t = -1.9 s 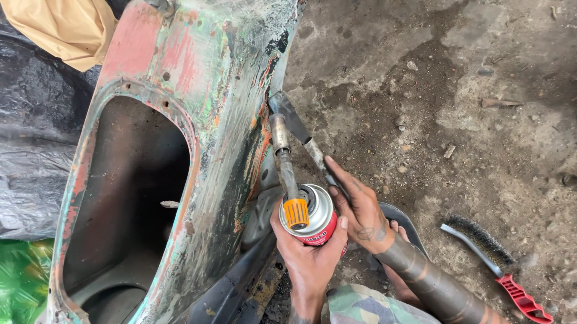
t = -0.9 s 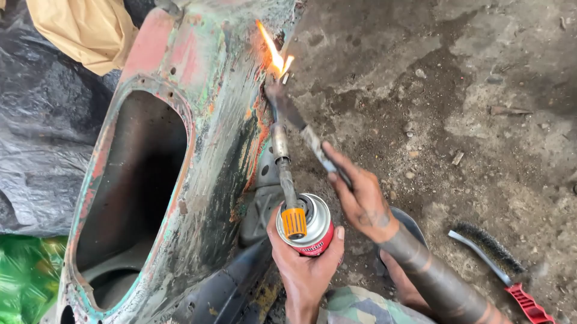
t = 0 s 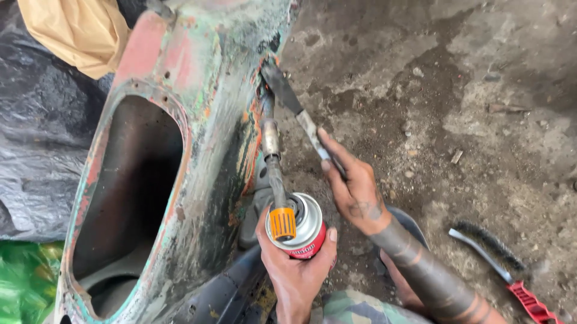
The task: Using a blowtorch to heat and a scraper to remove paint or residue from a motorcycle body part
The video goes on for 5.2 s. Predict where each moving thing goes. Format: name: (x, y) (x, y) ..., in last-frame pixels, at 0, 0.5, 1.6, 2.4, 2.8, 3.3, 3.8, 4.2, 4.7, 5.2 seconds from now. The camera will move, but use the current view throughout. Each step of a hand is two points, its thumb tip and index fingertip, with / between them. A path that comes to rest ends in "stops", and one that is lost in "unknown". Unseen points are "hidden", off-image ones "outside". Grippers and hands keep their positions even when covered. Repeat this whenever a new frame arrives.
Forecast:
blowtorch with red gas canister: (294, 223) (293, 223) (281, 199) (292, 193) (294, 190) (279, 211) (281, 221) (282, 216) (278, 215) (306, 203)
metal scraper with dark handle: (306, 121) (301, 127) (300, 114) (304, 117) (304, 99) (305, 140) (305, 144) (302, 122) (305, 138) (308, 145)
left hand: (332, 233)/(273, 210) (331, 233)/(270, 207) (318, 211)/(260, 180) (328, 207)/(272, 175) (329, 205)/(274, 173) (316, 221)/(261, 194) (315, 231)/(262, 203) (316, 227)/(262, 200) (315, 225)/(255, 198) (337, 213)/(283, 186)
right hand: (324, 166)/(321, 134) (320, 169)/(317, 137) (320, 163)/(319, 130) (322, 161)/(320, 128) (323, 148)/(321, 117) (326, 180)/(322, 148) (324, 181)/(321, 150) (320, 171)/(321, 139) (322, 180)/(321, 149) (323, 179)/(323, 147)

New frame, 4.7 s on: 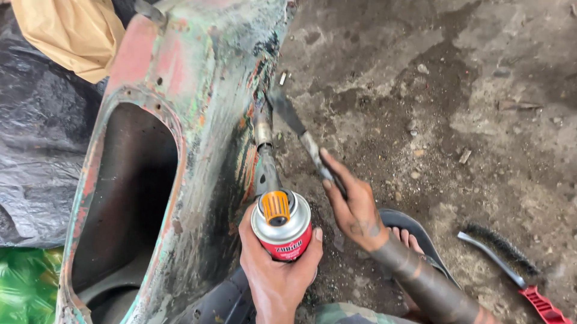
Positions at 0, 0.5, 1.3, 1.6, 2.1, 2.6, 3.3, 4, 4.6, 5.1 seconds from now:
blowtorch with red gas canister: (281, 223) (309, 211) (306, 220) (304, 224) (301, 230) (299, 229) (298, 232) (299, 230) (300, 234) (303, 235)
metal scraper with dark handle: (308, 142) (311, 149) (311, 138) (307, 140) (306, 124) (312, 151) (312, 145) (305, 98) (317, 137) (311, 134)
left hand: (319, 234)/(258, 206) (342, 221)/(286, 193) (341, 226)/(279, 202) (340, 231)/(274, 206) (338, 235)/(273, 210) (337, 236)/(273, 210) (335, 238)/(270, 214) (336, 237)/(270, 213) (336, 241)/(271, 216) (339, 241)/(274, 214)
right hand: (326, 185)/(324, 153) (328, 185)/(327, 152) (333, 178)/(329, 148) (334, 182)/(328, 149) (333, 172)/(327, 139) (343, 189)/(334, 155) (339, 186)/(329, 152) (330, 151)/(326, 115) (341, 179)/(334, 144) (334, 172)/(330, 136)

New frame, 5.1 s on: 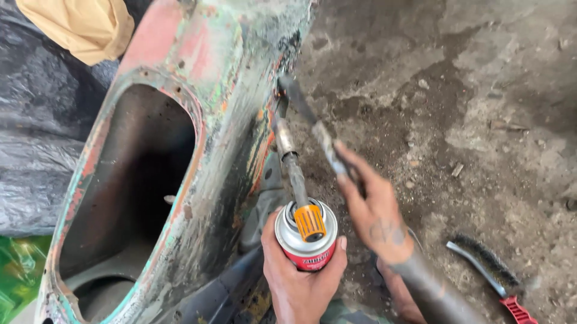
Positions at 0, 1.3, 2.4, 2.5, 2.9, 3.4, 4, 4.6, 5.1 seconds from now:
blowtorch with red gas canister: (307, 232) (312, 227) (306, 234) (307, 231) (310, 233) (305, 228) (308, 226) (304, 227) (309, 218)
metal scraper with dark handle: (321, 133) (321, 142) (318, 125) (325, 140) (329, 143) (327, 136) (323, 137) (322, 122) (340, 67)
left hand: (341, 240)/(279, 209) (343, 240)/(285, 207) (339, 244)/(281, 211) (340, 243)/(282, 210) (342, 241)/(284, 206) (338, 240)/(280, 208) (340, 237)/(284, 205) (336, 241)/(278, 208) (341, 232)/(284, 195)
right hand: (341, 172)/(339, 137) (340, 180)/(339, 148) (346, 171)/(338, 139) (353, 179)/(344, 147) (354, 179)/(343, 148) (349, 178)/(342, 146) (345, 174)/(340, 141) (346, 156)/(342, 121) (358, 114)/(356, 81)

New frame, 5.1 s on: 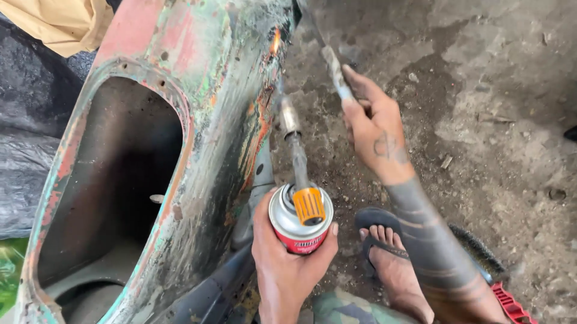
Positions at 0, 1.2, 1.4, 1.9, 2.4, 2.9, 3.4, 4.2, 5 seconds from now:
blowtorch with red gas canister: (301, 216) (287, 164) (268, 161) (258, 138) (262, 130) (262, 124) (251, 129) (254, 148) (252, 145)
metal scraper with dark handle: (331, 60) (319, 86) (315, 102) (310, 101) (318, 88) (324, 67) (313, 95) (312, 101) (311, 90)
left hand: (333, 229)/(275, 192) (324, 189)/(269, 141) (305, 185)/(256, 137) (293, 162)/(248, 125) (297, 154)/(253, 115) (295, 151)/(255, 114) (285, 151)/(243, 118) (289, 169)/(244, 132) (287, 169)/(242, 140)
right hand: (349, 109)/(347, 75) (332, 135)/(329, 103) (329, 144)/(326, 111) (326, 148)/(324, 113) (335, 129)/(330, 94) (339, 115)/(328, 86) (335, 133)/(323, 103) (334, 149)/(327, 115) (333, 124)/(324, 97)

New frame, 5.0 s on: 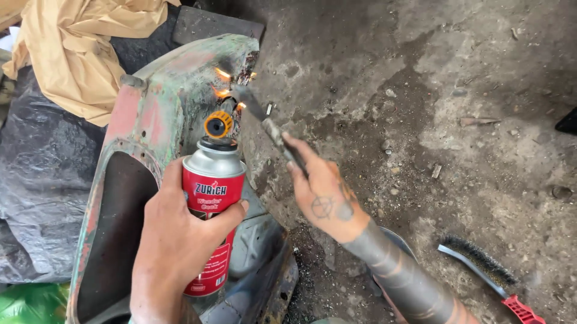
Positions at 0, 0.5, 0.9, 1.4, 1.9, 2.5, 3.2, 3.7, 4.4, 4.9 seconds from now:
blowtorch with red gas canister: (214, 189) (219, 181) (216, 177) (225, 155) (222, 149) (220, 153) (227, 163) (220, 170) (219, 174) (222, 178)
metal scraper with dark handle: (271, 130) (277, 101) (273, 114) (281, 101) (279, 94) (280, 92) (277, 86) (278, 77) (274, 96) (276, 96)
left hand: (244, 205)/(207, 186) (248, 197)/(211, 175) (246, 193)/(210, 175) (250, 169)/(217, 151) (249, 167)/(219, 147) (249, 170)/(213, 152) (255, 176)/(221, 157) (248, 181)/(213, 163) (248, 185)/(215, 167) (251, 189)/(218, 170)
right hand: (294, 156)/(287, 132) (293, 141)/(286, 116) (293, 141)/(284, 115) (295, 141)/(289, 112) (293, 128)/(285, 106) (292, 125)/(280, 108) (292, 113)/(283, 112) (299, 97)/(288, 102) (290, 122)/(277, 115) (296, 115)/(283, 109)

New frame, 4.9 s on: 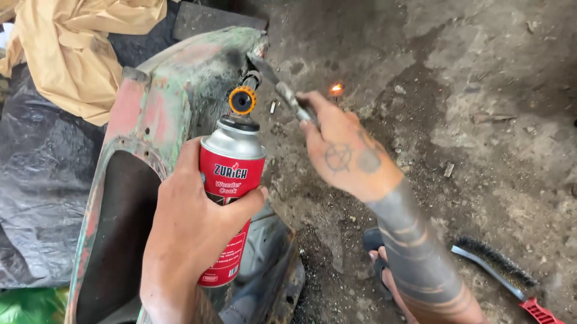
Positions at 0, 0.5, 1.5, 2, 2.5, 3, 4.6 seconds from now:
blowtorch with red gas canister: (231, 179) (230, 184) (230, 183) (224, 180) (229, 158) (237, 144) (239, 151)
metal scraper with dark handle: (286, 93) (295, 91) (298, 78) (295, 95) (285, 112) (286, 107) (299, 81)
left hand: (261, 191)/(226, 171) (263, 194)/(223, 171) (260, 196)/(221, 177) (255, 193)/(216, 169) (257, 172)/(223, 153) (261, 159)/(227, 137) (261, 169)/(226, 148)
right hand: (306, 111)/(292, 106) (310, 110)/(297, 101) (311, 108)/(300, 100) (311, 127)/(298, 113) (304, 138)/(291, 120) (303, 136)/(297, 111) (327, 103)/(335, 102)

